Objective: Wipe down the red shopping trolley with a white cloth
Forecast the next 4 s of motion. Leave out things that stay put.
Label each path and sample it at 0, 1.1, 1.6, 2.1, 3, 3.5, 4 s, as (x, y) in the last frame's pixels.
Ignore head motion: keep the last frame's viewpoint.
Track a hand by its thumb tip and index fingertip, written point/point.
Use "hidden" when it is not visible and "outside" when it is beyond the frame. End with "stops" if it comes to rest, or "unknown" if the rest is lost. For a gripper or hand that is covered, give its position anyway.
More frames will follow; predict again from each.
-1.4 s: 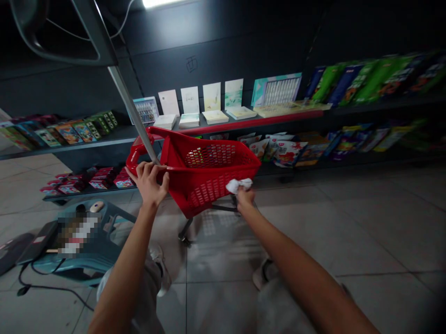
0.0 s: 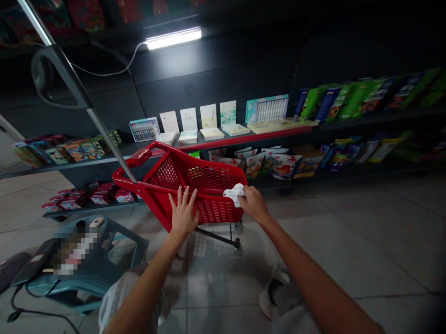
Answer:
red shopping trolley: (190, 187) (183, 193) (184, 196) (185, 195) (194, 200) (200, 212) (198, 215)
white cloth: (234, 194) hidden (245, 210) (249, 203) (255, 194) (244, 197) (237, 195)
left hand: (197, 209)/(198, 190) (191, 211)/(180, 202) (193, 211)/(182, 202) (195, 211)/(183, 202) (198, 226)/(185, 213) (171, 215)/(175, 217) (169, 209)/(162, 191)

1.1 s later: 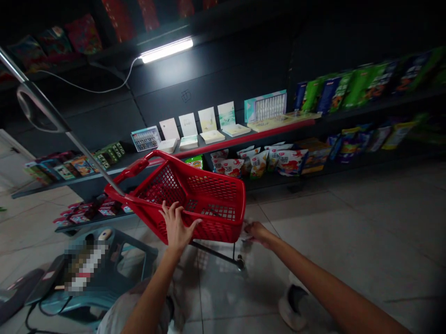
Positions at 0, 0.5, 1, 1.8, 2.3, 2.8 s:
red shopping trolley: (188, 199) (189, 202) (190, 201) (200, 206) (207, 218) (205, 221)
white cloth: hidden (253, 212) (257, 205) (262, 195) (251, 199) (244, 197)
left hand: (198, 218)/(185, 209) (200, 217)/(187, 209) (202, 218)/(189, 209) (205, 233)/(191, 220) (177, 224)/(182, 225) (174, 217)/(166, 199)

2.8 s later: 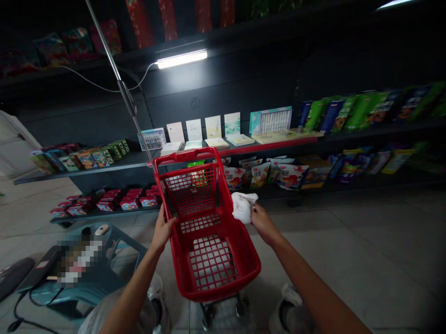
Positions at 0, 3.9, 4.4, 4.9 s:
white cloth: (243, 206) hidden hidden (227, 272)
left hand: (174, 218)/(168, 200) (170, 206)/(169, 197) (169, 207)/(169, 198) (174, 212)/(170, 198)

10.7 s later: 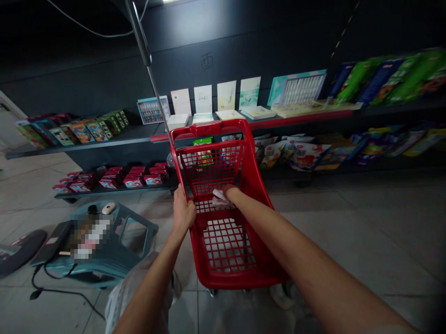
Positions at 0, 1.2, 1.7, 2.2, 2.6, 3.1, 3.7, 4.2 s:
red shopping trolley: hidden (230, 203) (232, 198) (231, 184) (236, 181) (241, 177) stops
white cloth: hidden (248, 206) (244, 189) (236, 206) (256, 156) (250, 201) (240, 209) (250, 207)

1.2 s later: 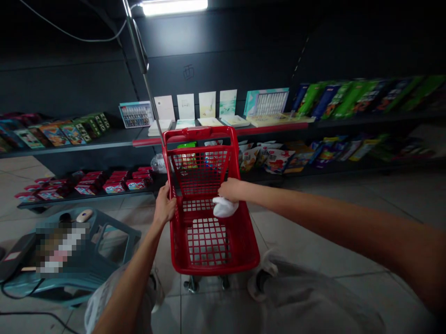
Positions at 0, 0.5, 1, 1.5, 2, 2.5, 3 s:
red shopping trolley: (208, 204) (206, 199) (208, 187) (213, 184) (216, 181) stops
white cloth: (224, 207) (221, 191) (213, 207) (228, 161) (226, 202) (217, 210) (227, 208)
left hand: (174, 199)/(177, 183) (187, 184)/(190, 183) (217, 226)/(211, 219) (201, 212)/(196, 217) (198, 202)/(190, 219) (189, 201)/(178, 216) (191, 203)/(181, 218)
right hand: (231, 200)/(227, 199) (223, 191)/(226, 184) (207, 210)/(210, 209) (235, 172)/(226, 163) (223, 207)/(223, 198) (219, 211)/(215, 206) (222, 209)/(225, 202)

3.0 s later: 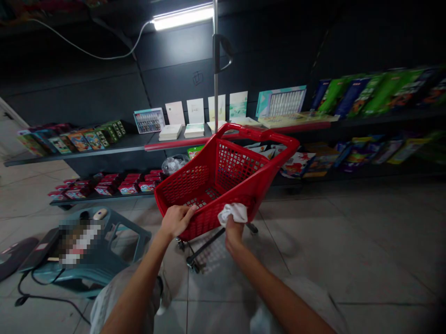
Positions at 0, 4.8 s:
red shopping trolley: (222, 184) (214, 192)
left hand: (194, 207)/(184, 221) (230, 211)/(223, 194)

